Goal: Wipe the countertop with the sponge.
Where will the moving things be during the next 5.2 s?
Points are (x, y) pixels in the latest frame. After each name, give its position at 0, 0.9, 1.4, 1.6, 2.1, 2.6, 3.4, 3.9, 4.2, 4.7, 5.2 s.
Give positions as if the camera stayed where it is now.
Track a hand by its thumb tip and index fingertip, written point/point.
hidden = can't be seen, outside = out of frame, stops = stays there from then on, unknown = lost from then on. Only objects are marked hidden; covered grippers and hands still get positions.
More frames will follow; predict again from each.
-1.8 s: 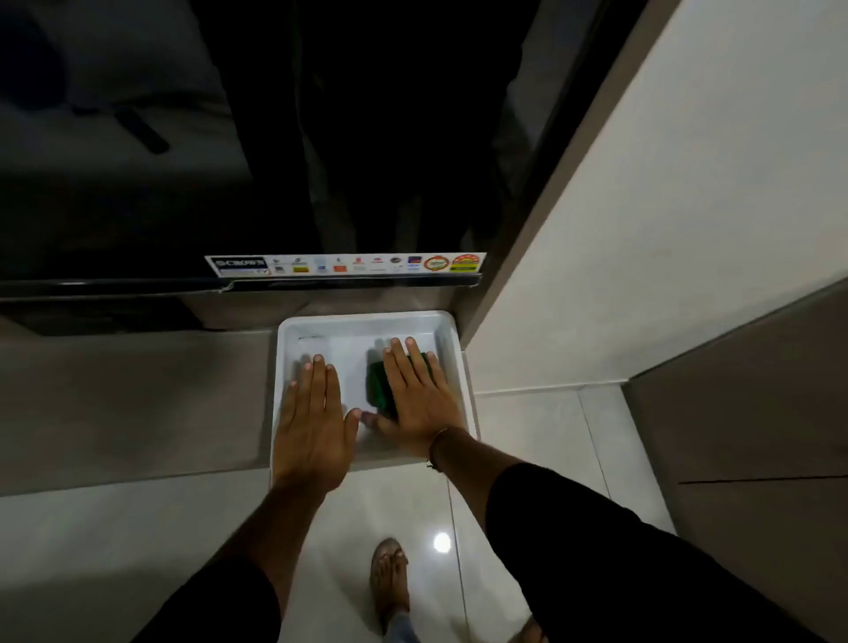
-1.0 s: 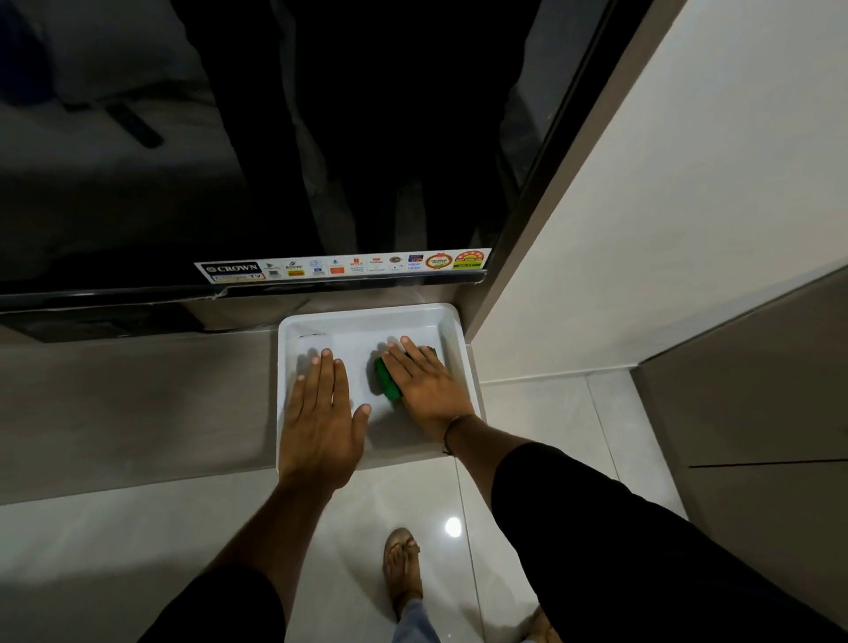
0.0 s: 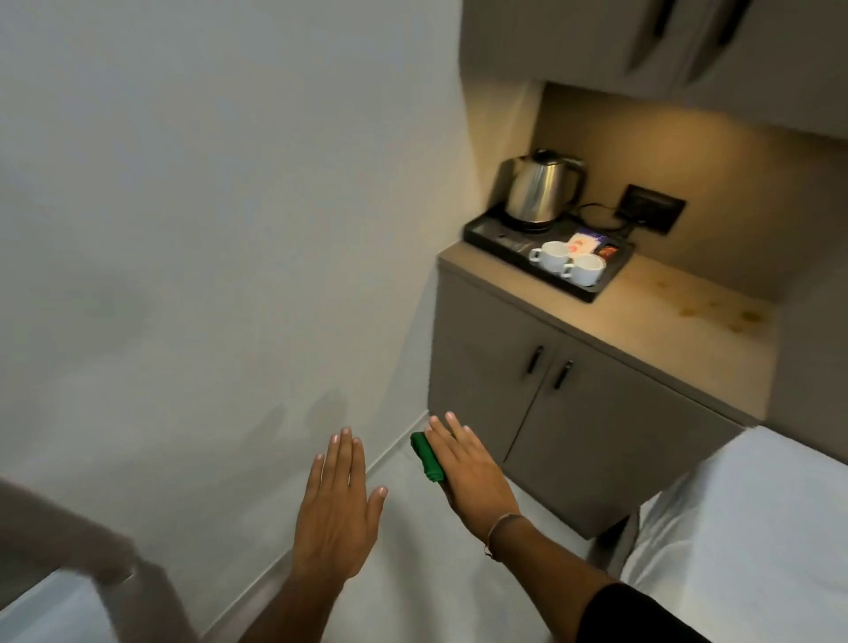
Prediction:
green sponge: (435, 453) (735, 360) (713, 355) (715, 354) (733, 326) (740, 320) (716, 304) (728, 313) (713, 295) (691, 286) (661, 282)
left hand: (382, 483)/(353, 441) (645, 337)/(636, 308) (645, 329)/(638, 305) stops
right hand: (443, 465)/(431, 419) (728, 368)/(743, 336) (682, 351)/(702, 334) (687, 350)/(704, 331) (714, 329)/(724, 311) (725, 325)/(732, 305) (705, 309)/(707, 287) (723, 316)/(725, 294) (702, 296)/(707, 277) (681, 293)/(683, 273) (655, 290)/(650, 270)

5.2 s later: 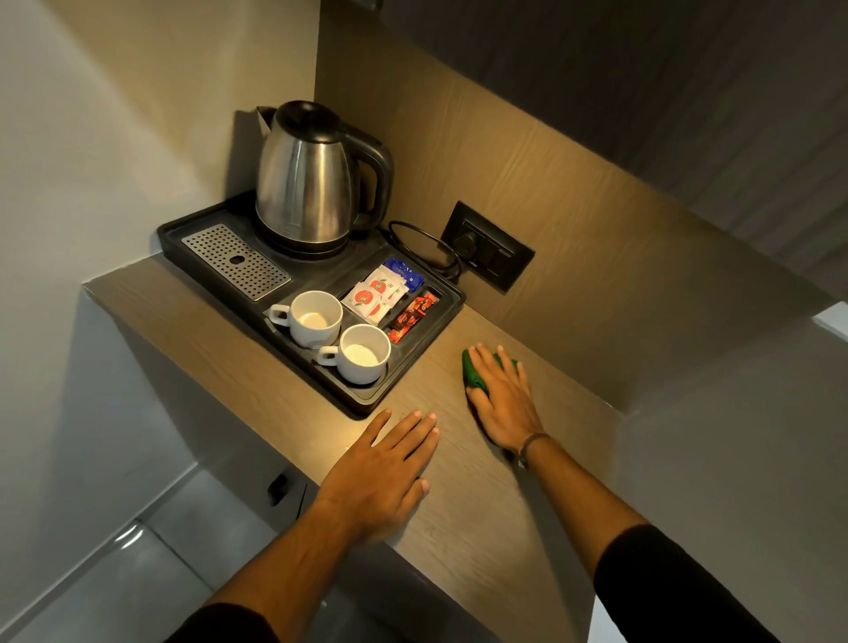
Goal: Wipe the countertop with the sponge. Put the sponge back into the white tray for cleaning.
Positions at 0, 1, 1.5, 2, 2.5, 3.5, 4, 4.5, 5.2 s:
green sponge: (486, 371) (504, 457) (512, 494) (527, 517) (504, 521) (509, 446) (323, 590) outside hidden
left hand: (429, 479)/(436, 430) (429, 478)/(436, 428) (427, 480)/(435, 429) (427, 480)/(436, 428) (427, 478)/(435, 428) (405, 499)/(409, 440) outside/(148, 579) outside unknown
right hand: (474, 387)/(474, 349) (497, 480)/(492, 428) (511, 513)/(508, 456) (502, 530)/(517, 479) (494, 542)/(501, 481) (505, 466)/(505, 417) (323, 625)/(330, 548) outside unknown

